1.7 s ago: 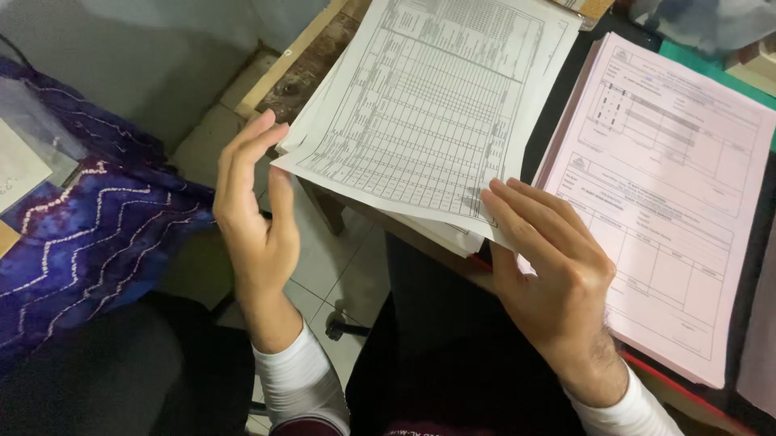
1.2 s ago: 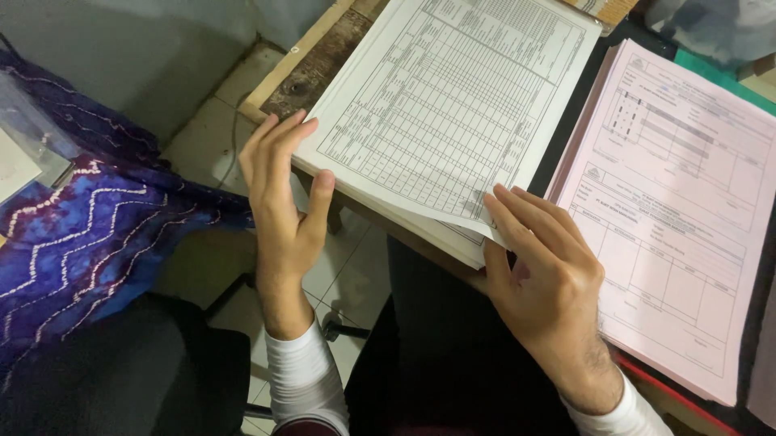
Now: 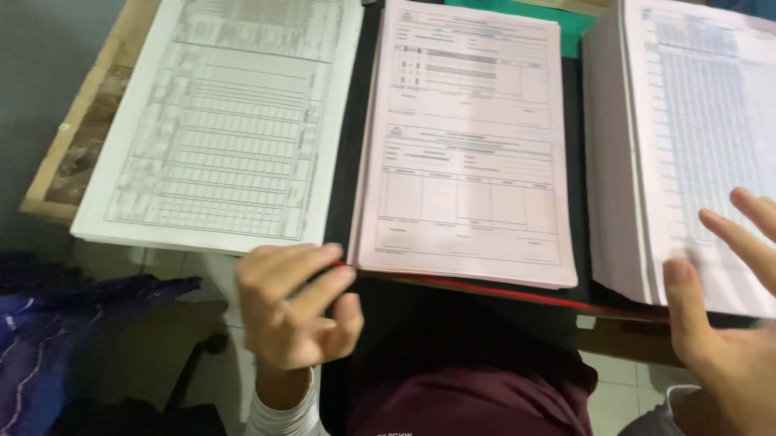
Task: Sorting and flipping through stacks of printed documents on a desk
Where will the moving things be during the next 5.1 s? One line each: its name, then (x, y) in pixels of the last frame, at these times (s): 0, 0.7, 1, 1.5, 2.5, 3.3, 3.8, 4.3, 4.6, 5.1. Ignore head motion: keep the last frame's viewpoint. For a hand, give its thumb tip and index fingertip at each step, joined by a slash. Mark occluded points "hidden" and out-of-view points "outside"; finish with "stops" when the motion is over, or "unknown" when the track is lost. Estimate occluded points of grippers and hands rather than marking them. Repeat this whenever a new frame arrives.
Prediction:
pink sheet with dense grid: (721, 145) (752, 145) (748, 143) (754, 134) (478, 135) (461, 125) (447, 128) (428, 131) stops
white sheet with two receipt forms: hidden hidden hidden hidden (731, 138) (731, 138) (731, 138) (731, 138) (743, 140) (758, 148)
left hand: (344, 293)/(339, 275) (451, 262)/(441, 256) (449, 268)/(442, 255) (455, 261)/(451, 256) (450, 286)/(416, 256) (429, 266)/(414, 231) (471, 280)/(467, 258) (491, 280)/(471, 267) (490, 283)/(473, 265) (494, 287)/(476, 266)

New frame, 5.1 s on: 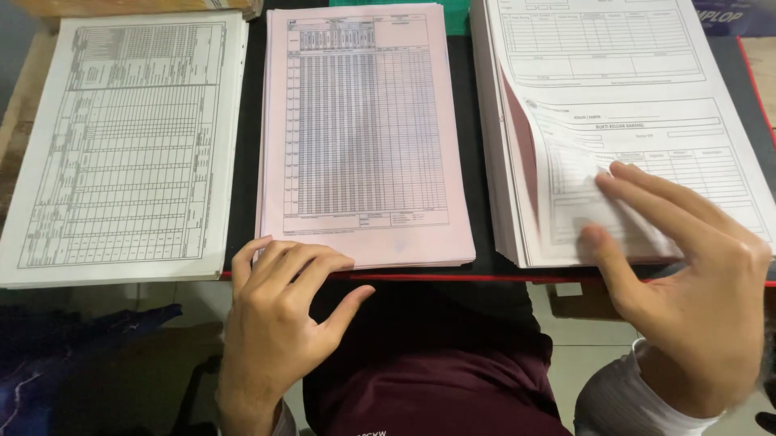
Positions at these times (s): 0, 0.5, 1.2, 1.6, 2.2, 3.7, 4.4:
white sheet with two receipt forms: (624, 107) (622, 110) (625, 113) (632, 112) (540, 146) outside outside
left hand: (371, 287)/(347, 270) (368, 285)/(348, 270) (361, 287)/(343, 268) (361, 289)/(344, 268) (421, 288)/(403, 238) outside outside
right hand: (587, 224)/(599, 182) (556, 236)/(571, 205) (565, 278)/(569, 240) (608, 246)/(592, 246) (501, 244)/(491, 264) outside outside

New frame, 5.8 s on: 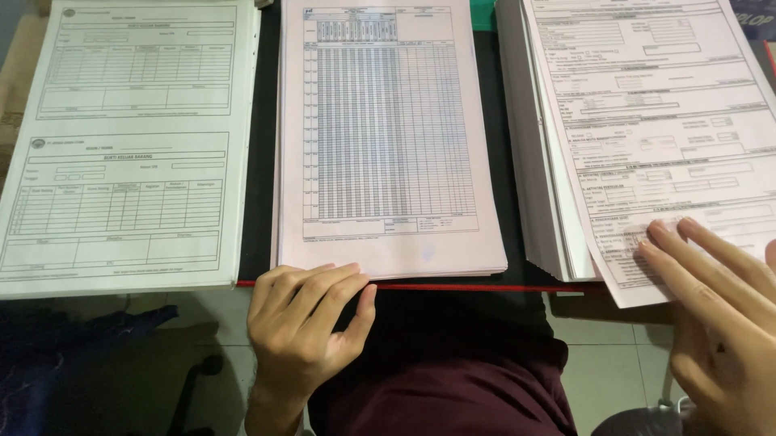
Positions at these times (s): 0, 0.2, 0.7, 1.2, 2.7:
pink form with boxed sections: (673, 127) (670, 128) (542, 153) (401, 133) (408, 129)
left hand: (369, 278)/(362, 284) (377, 277)/(365, 281) (390, 276)/(379, 281) (394, 284)/(382, 289) (392, 277)/(362, 240)
right hand: (688, 302)/(645, 246) (697, 279)/(635, 252) (484, 286)/(452, 262) (379, 259)/(350, 231) (454, 274)/(462, 219)

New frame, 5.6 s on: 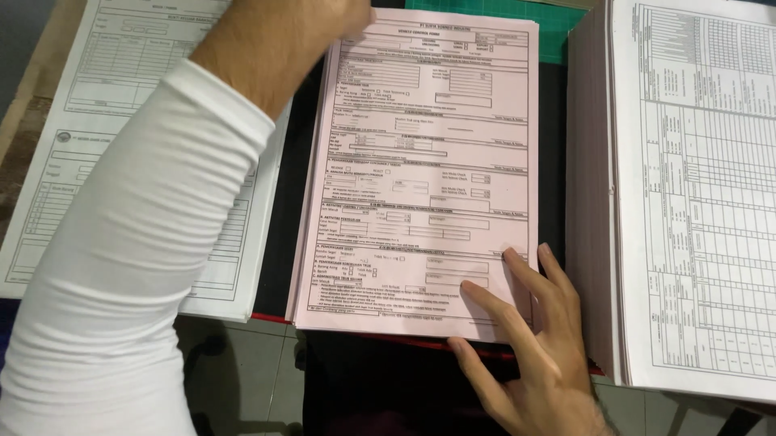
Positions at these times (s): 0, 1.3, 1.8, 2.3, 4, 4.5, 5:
pink form with boxed sections: (424, 163) (184, 305) stops
white sheet with landscape table: (715, 188) (706, 199) (689, 197) (418, 249) outside outside outside
pink checklist sheet: hidden hidden hidden (467, 358) hidden hidden (627, 234)
left hand: (440, 55)/(413, 21) (609, 335)/(647, 280) (679, 364)/(740, 348) (310, 402)/(294, 428) outside outside outside
right hand: (456, 342)/(466, 290) (688, 339)/(701, 324) unknown

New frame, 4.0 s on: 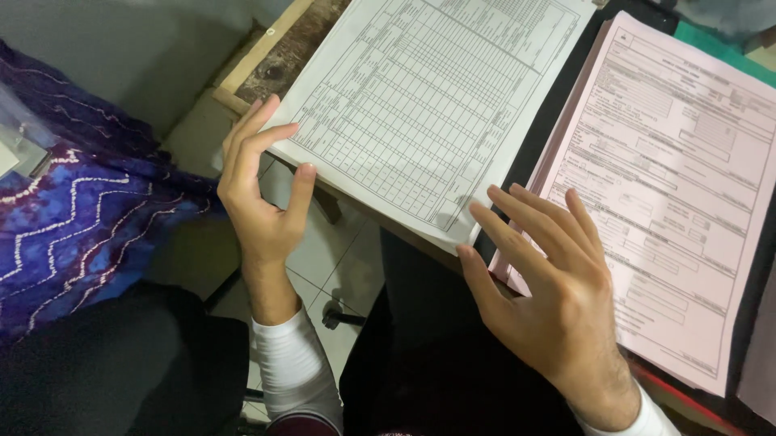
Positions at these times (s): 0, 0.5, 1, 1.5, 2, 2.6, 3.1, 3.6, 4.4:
white sheet with landscape table: (430, 91) (426, 85) (460, 75) stops
pink checklist sheet: hidden hidden outside outside outside (665, 199) (648, 182) (636, 163) (732, 235)
left hand: (307, 160)/(298, 131) (305, 169)/(287, 136) (355, 204)/(346, 194) (512, 277)/(521, 265) (518, 268)/(520, 228) (505, 260)/(535, 216) (531, 293)/(512, 235) (514, 276)/(515, 234) (532, 278)/(524, 236)

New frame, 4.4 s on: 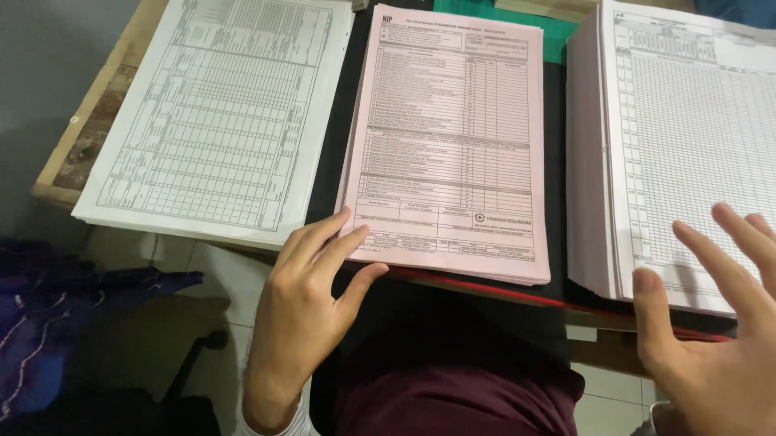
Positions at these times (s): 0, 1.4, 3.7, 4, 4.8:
white sheet with dense grid: (706, 151) (559, 182) (290, 142) stops
pink sheet with faint print: hidden (701, 193) hidden outside (703, 217)
left hand: (384, 264)/(365, 230) (485, 293)/(517, 278) (297, 293)/(277, 273) (480, 318)/(474, 302) (454, 306)/(460, 289)
right hand: (646, 272)/(679, 230) (538, 288)/(506, 289) unknown

